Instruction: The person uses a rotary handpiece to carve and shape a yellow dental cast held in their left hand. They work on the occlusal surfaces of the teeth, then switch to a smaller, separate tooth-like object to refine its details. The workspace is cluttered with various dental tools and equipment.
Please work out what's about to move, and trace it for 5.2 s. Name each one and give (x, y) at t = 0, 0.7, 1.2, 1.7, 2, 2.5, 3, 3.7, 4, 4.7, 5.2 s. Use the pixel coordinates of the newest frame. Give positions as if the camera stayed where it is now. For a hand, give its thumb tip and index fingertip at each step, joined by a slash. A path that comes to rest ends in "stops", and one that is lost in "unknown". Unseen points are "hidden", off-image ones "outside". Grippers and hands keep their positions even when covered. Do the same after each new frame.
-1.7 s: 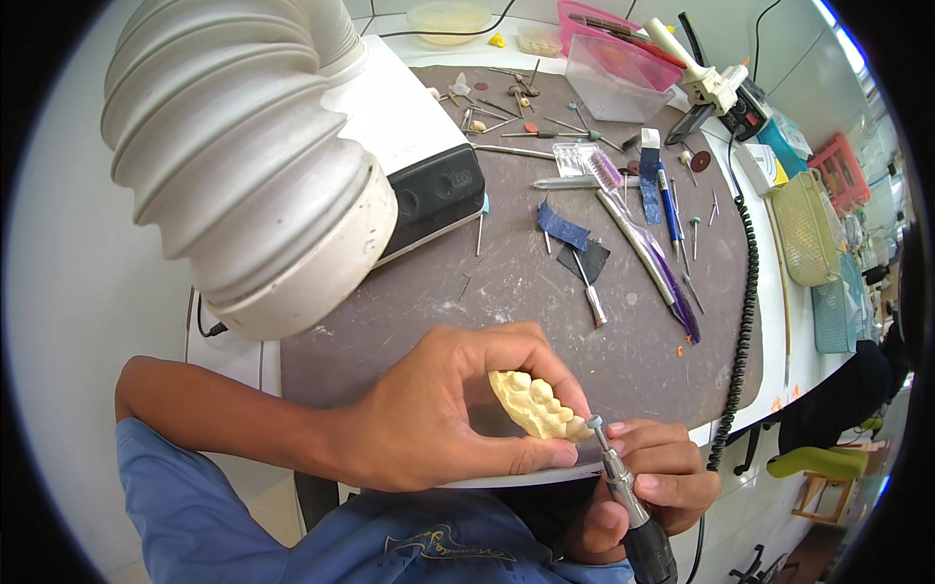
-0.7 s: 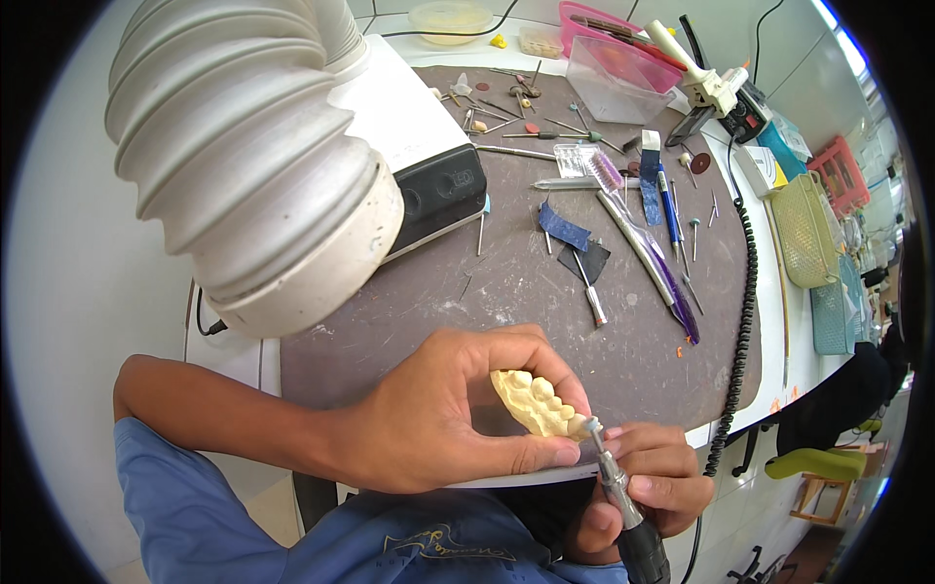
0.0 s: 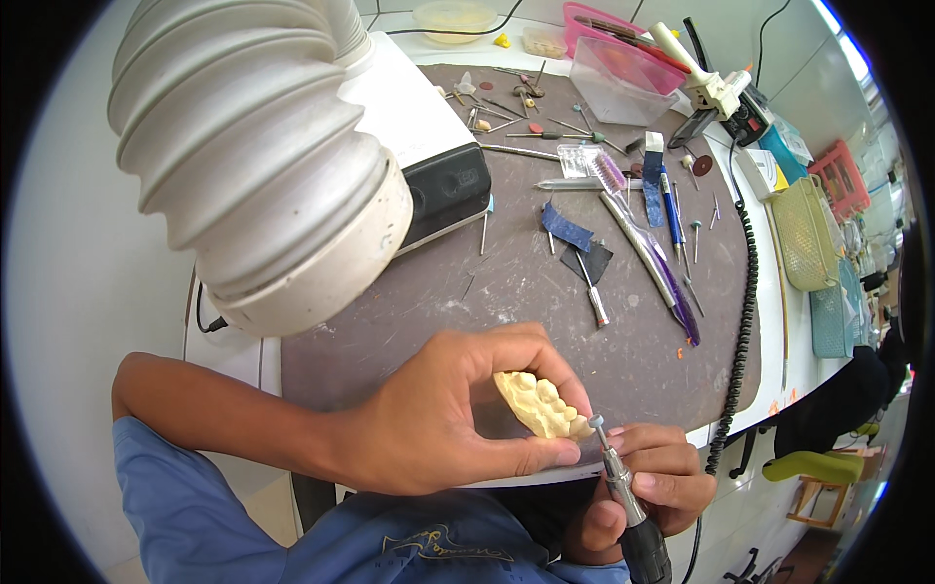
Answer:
small ivory tooth piece: (580, 428) (574, 428) (573, 428) (572, 430) (585, 428) (581, 421) (570, 420) (567, 410) (574, 414) stops
left hand: (562, 463)/(577, 419) (557, 454)/(565, 419) (558, 455)/(567, 418) (559, 456)/(567, 421) (563, 459)/(576, 418) (567, 465)/(581, 421) (557, 456)/(567, 415) (555, 449)/(561, 406) (561, 451)/(566, 408) stops
right hand: (582, 520)/(643, 475) (598, 514)/(653, 471) (591, 509)/(641, 476) (588, 522)/(637, 481) (594, 523)/(648, 479) (583, 510)/(637, 479) (591, 494)/(639, 470) (582, 495)/(628, 469) (581, 504)/(631, 474) (586, 483)/(631, 463) (594, 487)/(639, 467)

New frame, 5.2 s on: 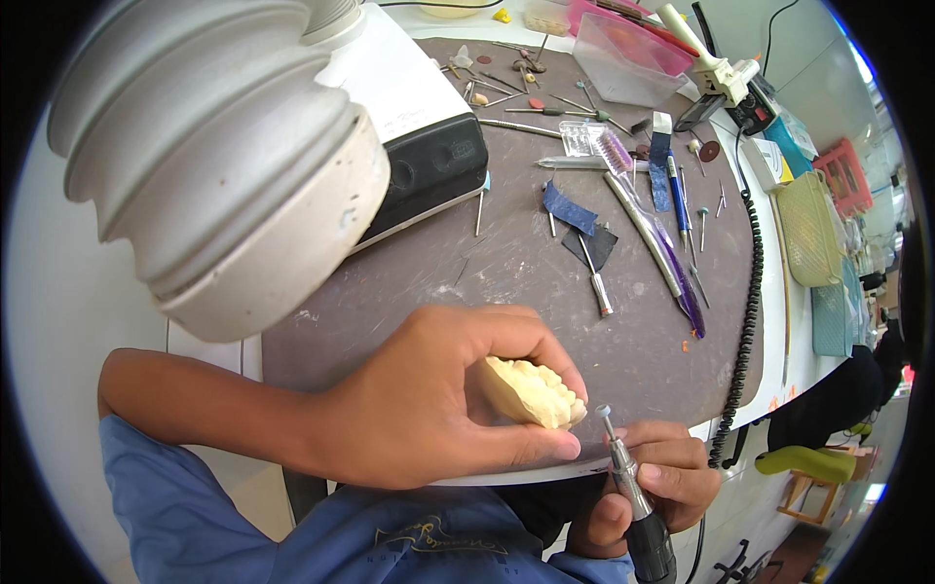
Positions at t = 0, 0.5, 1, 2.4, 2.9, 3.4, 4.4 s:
yellow dental cast: (532, 394) (542, 402) (544, 401) (529, 314) (504, 309) stops
black and silver rotary handpiece: (641, 515) (647, 520) (637, 527) (746, 450) (736, 546) (780, 452) (736, 364)
left hand: (562, 455)/(570, 407) (563, 467)/(573, 405) (566, 465)/(575, 407) (510, 373)/(538, 333) (660, 537)/(746, 472) (717, 483)/(727, 447) (738, 423)/(712, 418)
right hand: (594, 488)/(642, 468) (596, 497)/(652, 471) (579, 508)/(638, 476) (742, 455)/(748, 398) (722, 574)/(744, 507) (777, 501)/(771, 412) (729, 184)/(733, 190)

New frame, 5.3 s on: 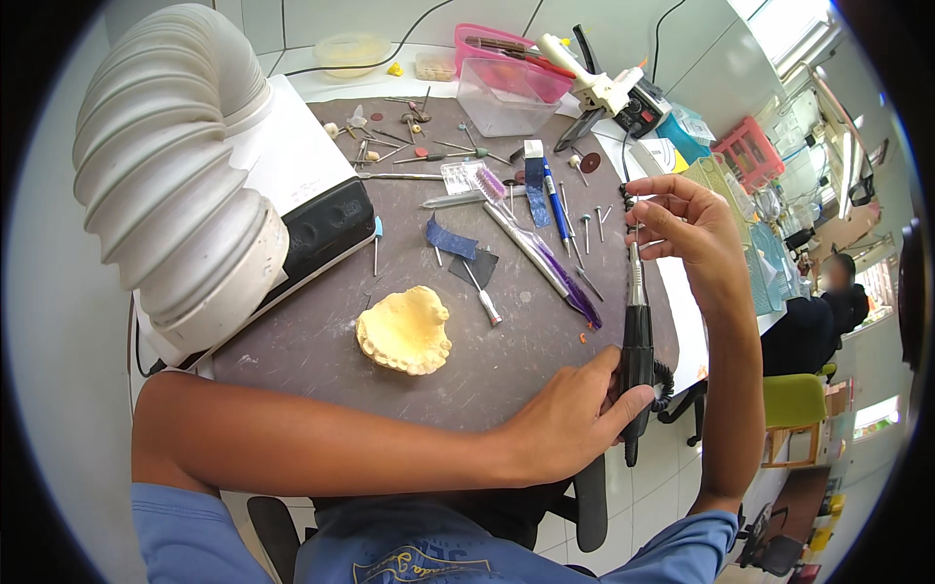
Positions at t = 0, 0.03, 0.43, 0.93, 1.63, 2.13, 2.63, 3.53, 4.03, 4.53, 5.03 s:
black and silver rotary handpiece: (637, 350) (637, 350) (640, 353) (639, 350) (643, 353) (671, 461) (636, 521) (543, 416) (563, 458) (548, 467) (597, 487)
small ivory tooth piece: hidden hidden hidden hidden hidden hidden hidden hidden (469, 435) (462, 434) (444, 415)
thin metal bur: (637, 234) (637, 233) (639, 236) (636, 233) (646, 234) hidden hidden (470, 280) (467, 294) (466, 291) (584, 353)
left hand: (644, 394)/(631, 388) (646, 392)/(630, 389) (646, 397)/(628, 393) (646, 394)/(630, 389) (649, 393)/(629, 384) (634, 449)/(668, 428) (424, 392)/(441, 358) (406, 369)/(408, 356) (456, 464)/(452, 428) (450, 453)/(458, 415) (439, 424)/(457, 396)
right hand: (644, 204)/(633, 195) (645, 205)/(633, 196) (644, 215)/(631, 212) (644, 224)/(632, 219) (644, 308)/(650, 326) (723, 513)/(579, 543) (632, 555)/(597, 506) (469, 389)/(486, 353) (473, 440)/(517, 414) (462, 443)/(505, 420) (586, 501)/(597, 380)

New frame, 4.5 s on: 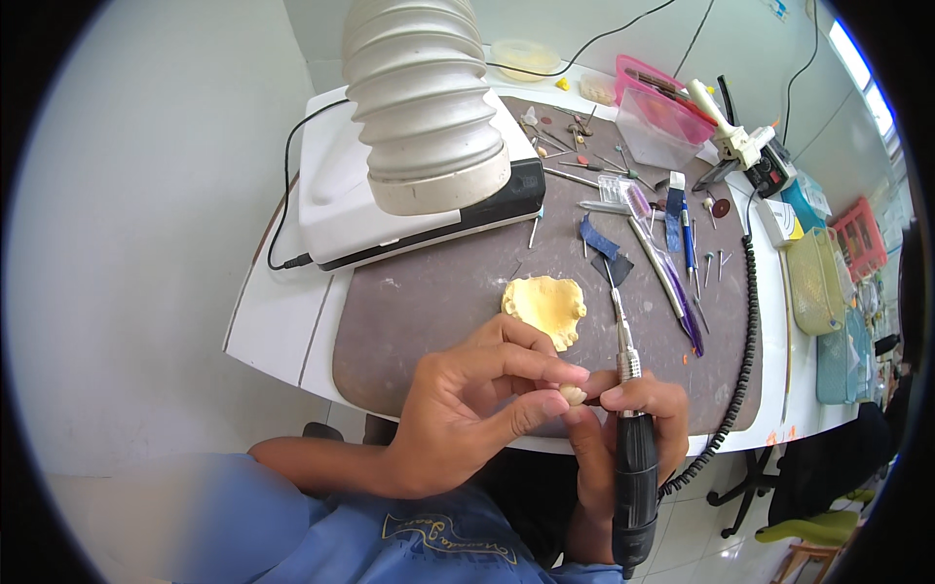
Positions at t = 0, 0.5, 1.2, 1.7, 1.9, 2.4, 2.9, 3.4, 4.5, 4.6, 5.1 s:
black and silver rotary handpiece: (634, 450) (671, 479) (596, 492) (589, 488) (588, 488) (582, 490) (589, 491) (584, 491) (577, 487) stops
small ivory tooth piece: (573, 394) (558, 379) (559, 395) stops
thin metal bur: (609, 274) (691, 351) (579, 410) (572, 408) (573, 408) (569, 411) (574, 412) (569, 412) stops
left hand: (558, 407)/(578, 373) (554, 383)/(572, 368) (547, 393)/(567, 396) stops
right hand: (565, 408)/(614, 391) (663, 480)/(694, 385) (553, 449)/(595, 432) (540, 448)/(581, 429) (539, 449)/(582, 429) (534, 452)/(576, 429) (538, 451)/(582, 430) (536, 448)/(576, 427) stops

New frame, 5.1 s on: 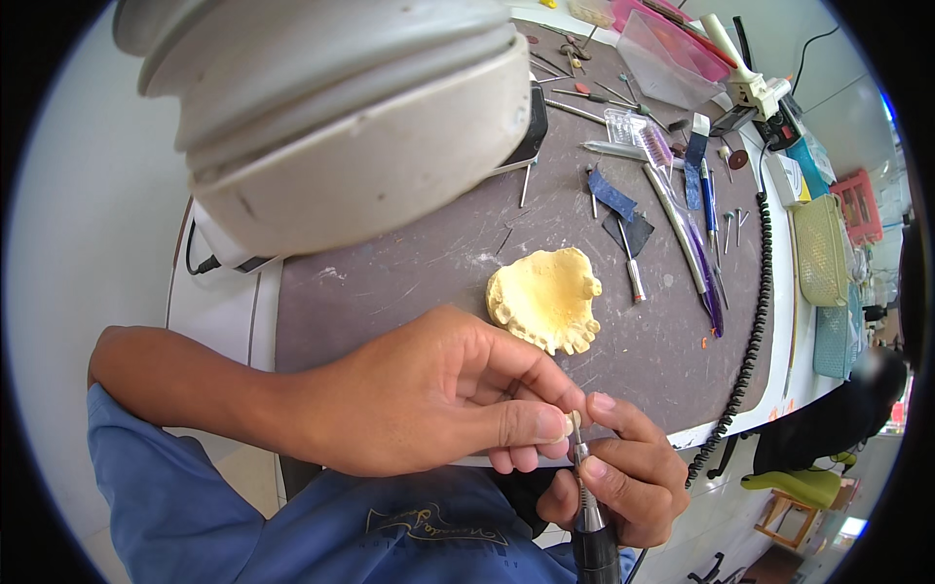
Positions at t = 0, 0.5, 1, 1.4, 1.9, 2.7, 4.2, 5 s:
black and silver rotary handpiece: (590, 526) (598, 527) (600, 530) (618, 529) (611, 533) (624, 532) (613, 528) (620, 533)
thin metal bur: (577, 431) (589, 431) (585, 437) (595, 438) (590, 441) (605, 435) (587, 434) (593, 444)
left hand: (559, 428)/(576, 414) (558, 424)/(576, 414) (560, 423)/(581, 414) (557, 432)/(582, 420) (558, 429)/(582, 421) (565, 428)/(585, 417) (572, 432)/(591, 427) (570, 436)/(592, 427)
right hand: (543, 474)/(590, 461) (539, 474)/(598, 459) (548, 484)/(594, 470) (562, 490)/(613, 470) (555, 491)/(601, 475) (559, 485)/(620, 467) (562, 490)/(603, 471) (566, 497)/(609, 480)

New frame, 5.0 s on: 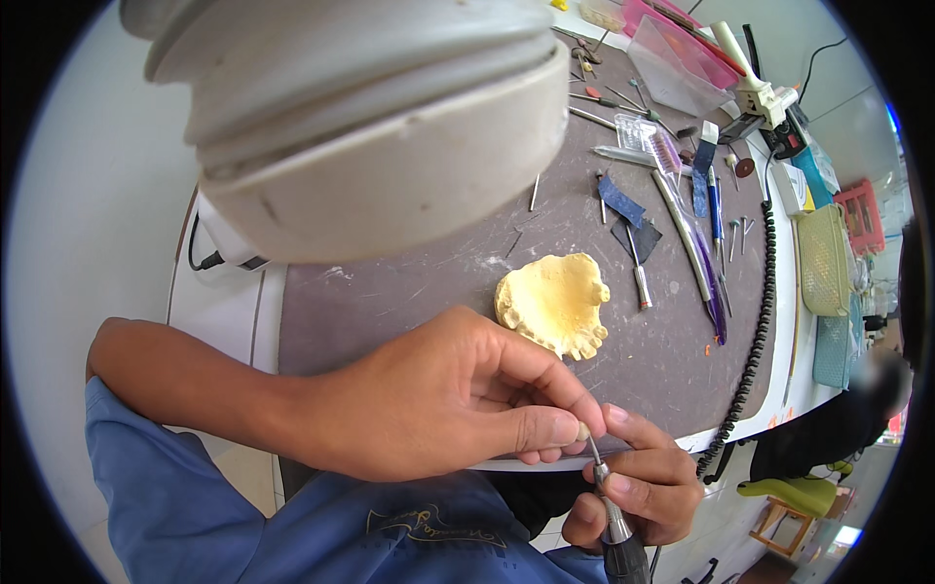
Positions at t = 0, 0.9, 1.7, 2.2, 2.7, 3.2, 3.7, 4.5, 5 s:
right hand: (566, 501)/(610, 484) (567, 504)/(614, 479) (565, 497)/(618, 481) (550, 492)/(601, 476) (546, 494)/(597, 472) (558, 496)/(609, 477) (545, 492)/(598, 472) (552, 485)/(604, 468) (549, 485)/(602, 465)

